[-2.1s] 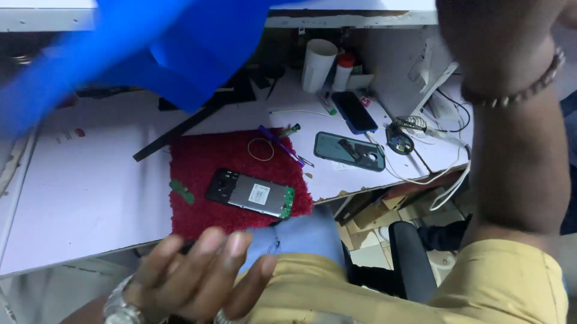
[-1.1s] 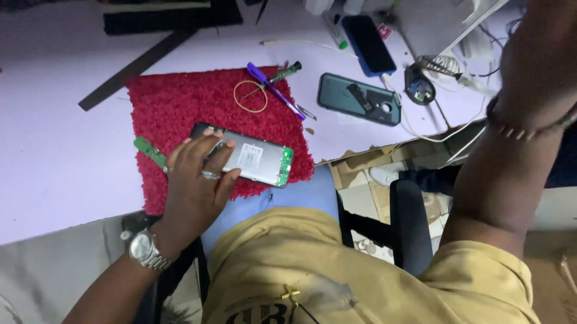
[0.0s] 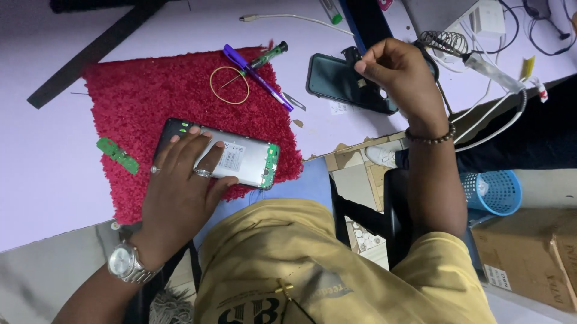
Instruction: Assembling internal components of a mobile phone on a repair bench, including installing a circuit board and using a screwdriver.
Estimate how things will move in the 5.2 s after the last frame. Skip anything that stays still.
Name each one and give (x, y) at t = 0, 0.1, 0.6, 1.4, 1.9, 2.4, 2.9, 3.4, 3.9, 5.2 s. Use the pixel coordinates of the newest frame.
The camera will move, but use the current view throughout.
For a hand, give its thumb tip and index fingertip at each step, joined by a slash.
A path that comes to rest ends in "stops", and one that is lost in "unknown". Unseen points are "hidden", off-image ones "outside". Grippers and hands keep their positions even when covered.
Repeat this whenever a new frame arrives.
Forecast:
opened smartphone with silver plate: (219, 155) (219, 157) (214, 159) (206, 150) (198, 150) (200, 151) (198, 151) (200, 151) (205, 150) (207, 151)
small black plastic phone cover piece: (355, 68) (349, 68) (310, 88) (296, 130) (279, 166) (273, 165) (274, 165) (276, 165) (322, 116) (317, 120)
left hand: (233, 180)/(220, 148) (233, 179)/(220, 148) (244, 180)/(232, 161) (265, 194)/(260, 184) (241, 189)/(250, 184) (241, 186)/(249, 185) (258, 190)/(247, 178) (268, 190)/(243, 171) (265, 185)/(243, 170) (264, 189)/(246, 169)
right hand: (356, 65)/(365, 69) (351, 64)/(358, 67) (313, 88)/(319, 87) (296, 136)/(304, 130) (282, 170)/(286, 177) (277, 170)/(279, 174) (277, 172)/(278, 175) (281, 170)/(285, 171) (326, 116)/(326, 113) (318, 123)/(319, 112)

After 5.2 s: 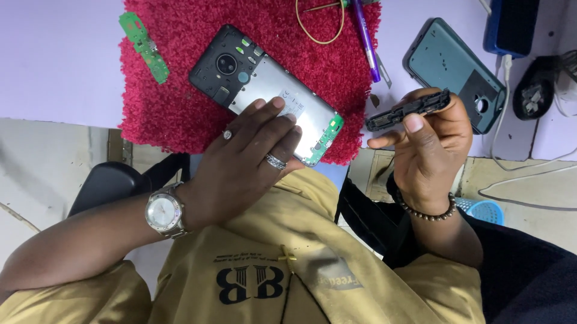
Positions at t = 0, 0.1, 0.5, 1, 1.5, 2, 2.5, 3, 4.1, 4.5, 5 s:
small black plastic phone cover piece: (408, 110) (406, 111) (406, 110) (403, 109) (404, 110) (395, 121) (335, 153) (330, 148) (325, 144) stops
left hand: (305, 163)/(297, 132) (305, 163)/(296, 133) (307, 159)/(296, 132) (310, 162)/(298, 133) (309, 161)/(299, 133) (305, 161)/(299, 133) (318, 191)/(297, 135) (310, 166)/(298, 135) (309, 165)/(299, 134) (312, 168)/(299, 134) (311, 157)/(299, 133)
right hand: (411, 116)/(416, 102) (409, 116)/(414, 103) (410, 117)/(415, 105) (408, 115)/(414, 106) (409, 116)/(416, 107) (402, 122)/(414, 121) (352, 169)/(349, 166) (341, 149)/(341, 159) (335, 146)/(332, 155) (332, 142)/(331, 155) (333, 143)/(336, 155)

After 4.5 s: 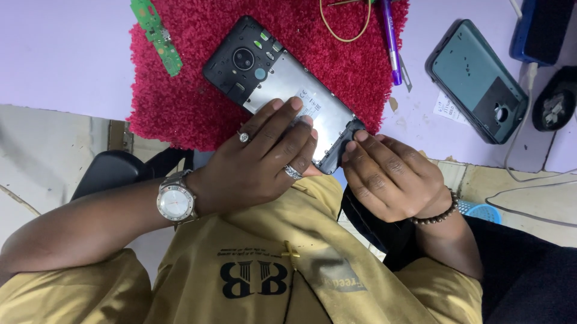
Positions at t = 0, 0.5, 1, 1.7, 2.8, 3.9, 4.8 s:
left hand: (326, 171)/(315, 136) (326, 161)/(315, 135) (304, 152)/(312, 131) (308, 141)/(315, 129) (304, 160)/(311, 139) (320, 171)/(327, 150) (330, 156)/(327, 154)
right hand: (348, 146)/(347, 159) (350, 147)/(352, 160) (348, 149)/(348, 158) (351, 152)/(351, 159) (339, 153)/(343, 151) (353, 171)/(345, 155) unknown

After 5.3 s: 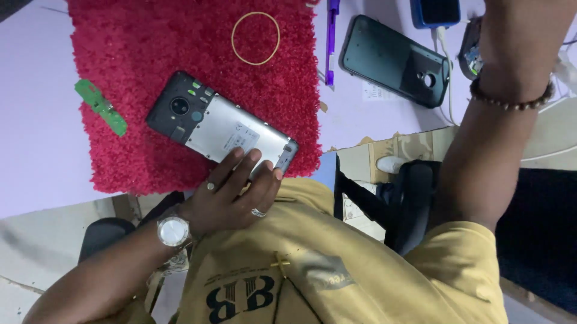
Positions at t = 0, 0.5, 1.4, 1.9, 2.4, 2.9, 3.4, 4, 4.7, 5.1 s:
green precision screwdriver: hidden (433, 17) (429, 21) (347, 73) (335, 78) (341, 80) (346, 100) (313, 148) stops
left hand: (274, 171)/(278, 173) (272, 175)/(278, 174) (275, 177)/(278, 174) (273, 178)/(284, 164) (278, 171)/(283, 162) (279, 172)/(284, 163) stops

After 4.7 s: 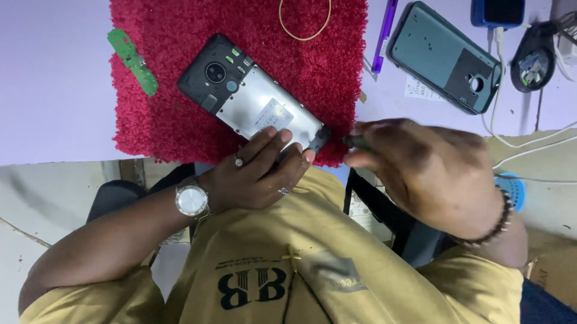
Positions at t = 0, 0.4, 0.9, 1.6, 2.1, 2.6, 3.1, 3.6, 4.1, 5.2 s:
green precision screwdriver: (358, 141) (356, 139) (362, 137) (364, 144) (369, 143) outside (552, 2) outside outside (410, 88)
left hand: (308, 163)/(311, 153) (309, 160)/(309, 153) (309, 158)/(309, 152) (308, 159)/(308, 154) (312, 156)/(307, 154) (298, 154)/(310, 153) (301, 169)/(305, 162) (296, 166)/(305, 161) (298, 166)/(305, 161) (306, 163)/(304, 158)
right hand: (343, 168)/(372, 145) (358, 163)/(358, 145) (367, 162)/(358, 142) (349, 170)/(374, 149) (351, 155)/(376, 123) (515, 27)/outside outside outside outside (379, 92)/(465, 57)

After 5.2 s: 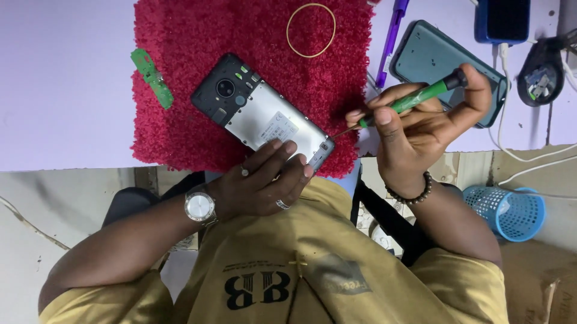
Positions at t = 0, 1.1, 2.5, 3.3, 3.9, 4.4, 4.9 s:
green precision screwdriver: (409, 102) (411, 87) (400, 90) (403, 88) (406, 86) (407, 88) (402, 88)
left hand: (310, 173)/(308, 168) (318, 145)/(321, 152) (304, 150)/(303, 139) (330, 178)/(325, 139) (326, 171)/(317, 143) (325, 168)/(316, 144) (318, 152)/(312, 143)
right hand: (380, 106)/(462, 73) (392, 89)/(451, 57) (374, 93)/(446, 60) (379, 91)/(446, 57) (381, 88)/(449, 55) (383, 89)/(451, 57) (377, 92)/(443, 57)

